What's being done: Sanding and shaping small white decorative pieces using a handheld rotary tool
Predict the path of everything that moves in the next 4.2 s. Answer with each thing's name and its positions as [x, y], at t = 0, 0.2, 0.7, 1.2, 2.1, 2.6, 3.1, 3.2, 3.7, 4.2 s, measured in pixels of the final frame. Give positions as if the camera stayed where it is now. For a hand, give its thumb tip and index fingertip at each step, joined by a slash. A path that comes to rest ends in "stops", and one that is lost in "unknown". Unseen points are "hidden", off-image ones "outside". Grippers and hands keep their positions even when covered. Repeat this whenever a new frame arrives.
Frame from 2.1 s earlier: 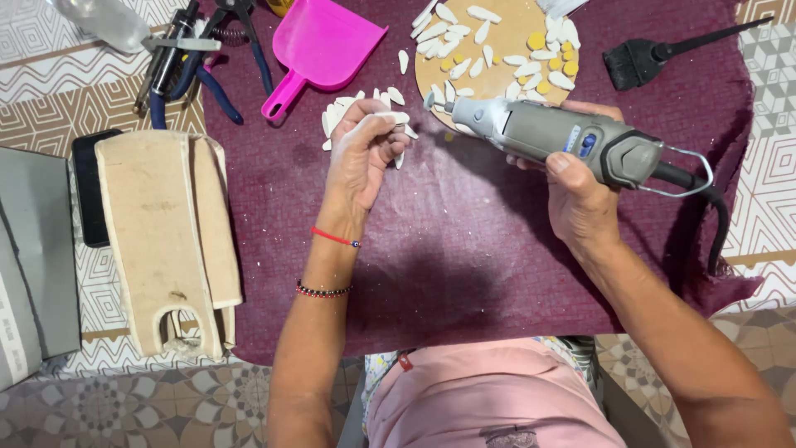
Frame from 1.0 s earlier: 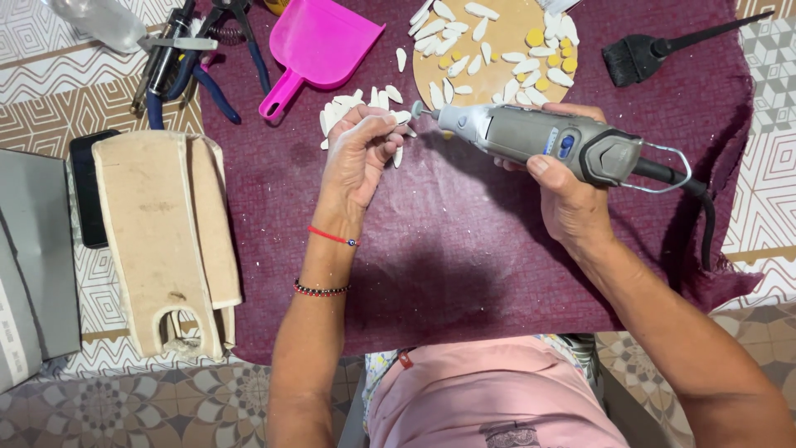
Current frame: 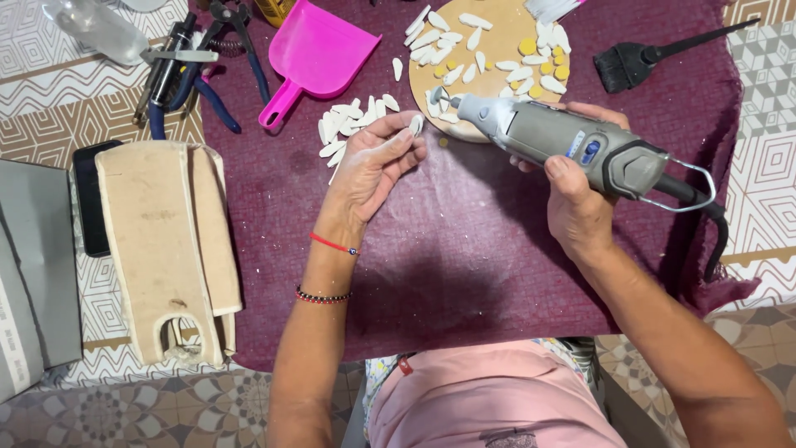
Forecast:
gray handheld rotary tool: [562, 141] [560, 139] [551, 149] [550, 151] [547, 151] [545, 151] [548, 152] [551, 150] [544, 149] [542, 151]
right hand: [554, 164]/[582, 110] [550, 166]/[582, 111] [530, 174]/[563, 119] [528, 173]/[562, 118] [525, 176]/[558, 122] [523, 177]/[557, 122] [525, 178]/[558, 123] [528, 176]/[565, 122] [522, 176]/[556, 119] [520, 177]/[553, 123]

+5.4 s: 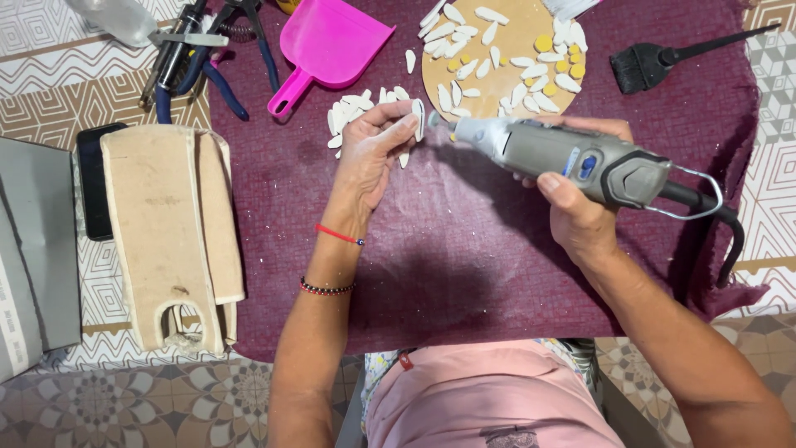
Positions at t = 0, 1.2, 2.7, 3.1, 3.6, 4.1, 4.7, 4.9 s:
gray handheld rotary tool: [563, 156] [574, 137] [562, 162] [564, 160] [568, 155] [585, 149] stops
small white petal-shaped piece: [418, 119] [418, 116] [418, 128] [418, 126] [419, 124] [431, 112] stops
left hand: [415, 120]/[415, 108] [424, 122]/[421, 111] [417, 117]/[390, 112] [416, 118]/[390, 114] [417, 118]/[387, 112] [434, 119]/[422, 113] stops
right hand: [547, 179]/[578, 126] [559, 158]/[587, 108] [534, 190]/[587, 137] [536, 187]/[586, 133] [543, 181]/[592, 125] [577, 168]/[612, 112] [580, 159]/[611, 106] [585, 156]/[610, 105]

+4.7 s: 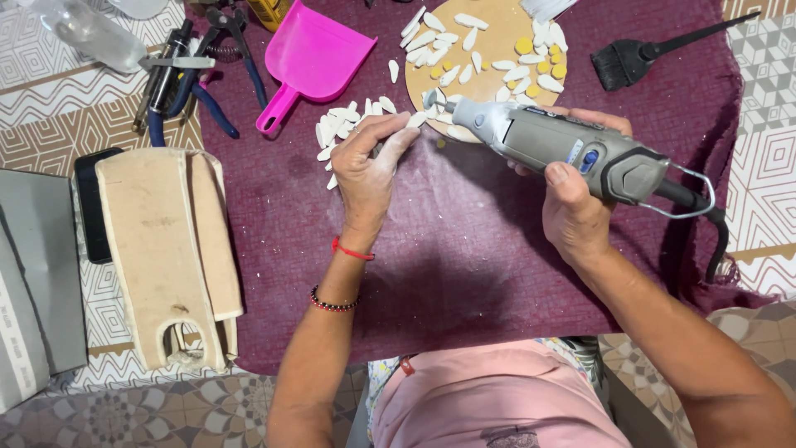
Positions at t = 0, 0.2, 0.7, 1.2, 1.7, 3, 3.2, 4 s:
gray handheld rotary tool: [562, 144] [563, 145] [603, 120] [659, 95] [688, 83] [606, 107] [605, 112] [575, 131]
small white petal-shaped piece: [419, 118] [413, 118] [351, 101] hidden hidden hidden hidden hidden
long white petal-shaped piece: [420, 41] [420, 41] [420, 41] [420, 41] [420, 41] [417, 19] [416, 15] [411, 109]
left hand: [416, 128]/[409, 118] [412, 126]/[406, 118] [357, 103]/[346, 104] [428, 100]/[434, 94] [498, 99]/[505, 90] [431, 43]/[430, 39] [421, 45]/[412, 5] [414, 119]/[399, 105]
right hand: [557, 161]/[586, 106] [562, 158]/[586, 106] [597, 142]/[636, 97] [642, 109]/[695, 79] [667, 95]/[724, 69] [583, 119]/[636, 81] [587, 129]/[631, 86] [539, 152]/[593, 95]

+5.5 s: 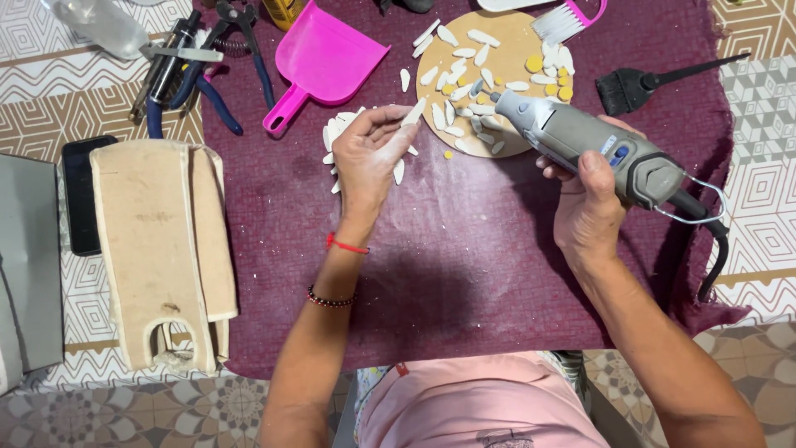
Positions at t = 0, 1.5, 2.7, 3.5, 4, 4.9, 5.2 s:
gray handheld rotary tool: [590, 146] [560, 164] [556, 169] [549, 172] [547, 173] [552, 168] [556, 164]
long white petal-shaped piece: [414, 113] [432, 124] [428, 130] [424, 132] [423, 134] [423, 130] [428, 126]
left hand: [418, 127]/[404, 110] [428, 133]/[420, 136] stops
right hand: [591, 152]/[588, 124] [539, 182]/[582, 134] [530, 187]/[572, 135] [524, 194]/[567, 144] [522, 198]/[563, 146] [526, 189]/[568, 139] [531, 183]/[575, 135]

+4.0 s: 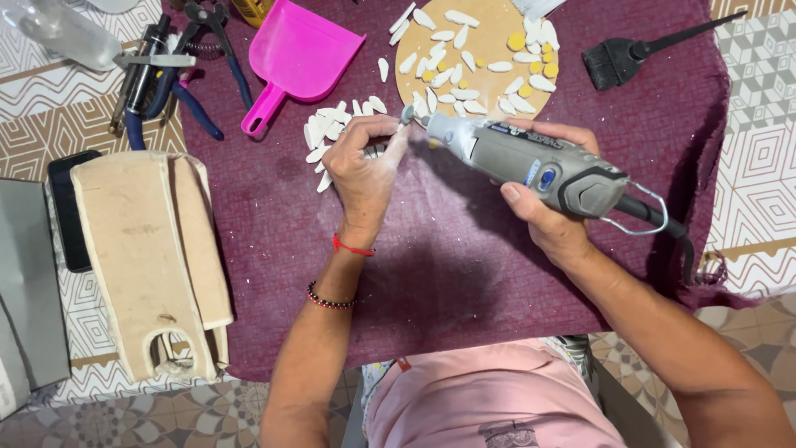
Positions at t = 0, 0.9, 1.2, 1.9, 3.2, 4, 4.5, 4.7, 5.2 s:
gray handheld rotary tool: [527, 159] [532, 153] [537, 148] [542, 142] [538, 144] [528, 153] stops
right hand: [503, 187]/[543, 129] [507, 177]/[548, 122] [511, 170]/[555, 116] [519, 163]/[561, 105] [517, 164]/[556, 110] [502, 176]/[543, 119] stops

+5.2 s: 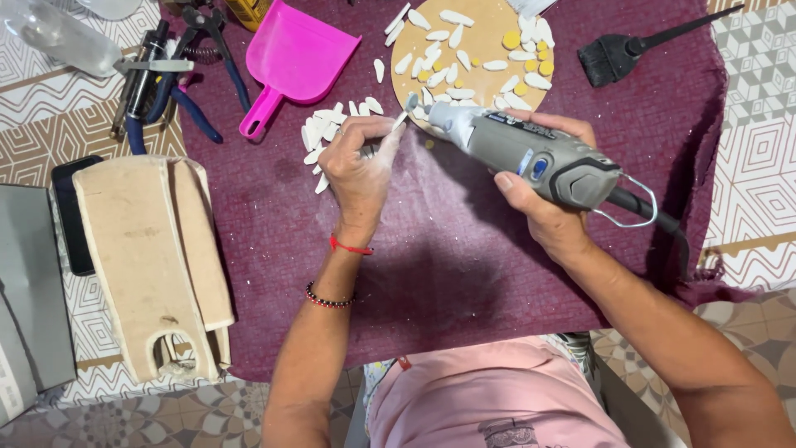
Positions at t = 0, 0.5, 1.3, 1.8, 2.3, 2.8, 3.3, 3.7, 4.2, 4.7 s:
gray handheld rotary tool: [524, 151] [515, 159] [517, 156] [524, 148] [554, 129] [552, 128] [535, 139] stops
left hand: [402, 122]/[392, 131] [400, 124]/[392, 132] [401, 124]/[390, 132] [400, 123]/[392, 132] [393, 122]/[377, 127] [394, 129]/[384, 104] [397, 131]/[387, 113] [399, 132]/[390, 113] stops
right hand: [496, 178]/[540, 121] [485, 189]/[528, 126] [490, 184]/[534, 125] [498, 173]/[541, 117] [538, 141]/[572, 87] [548, 139]/[569, 90] [530, 152]/[546, 103] stops

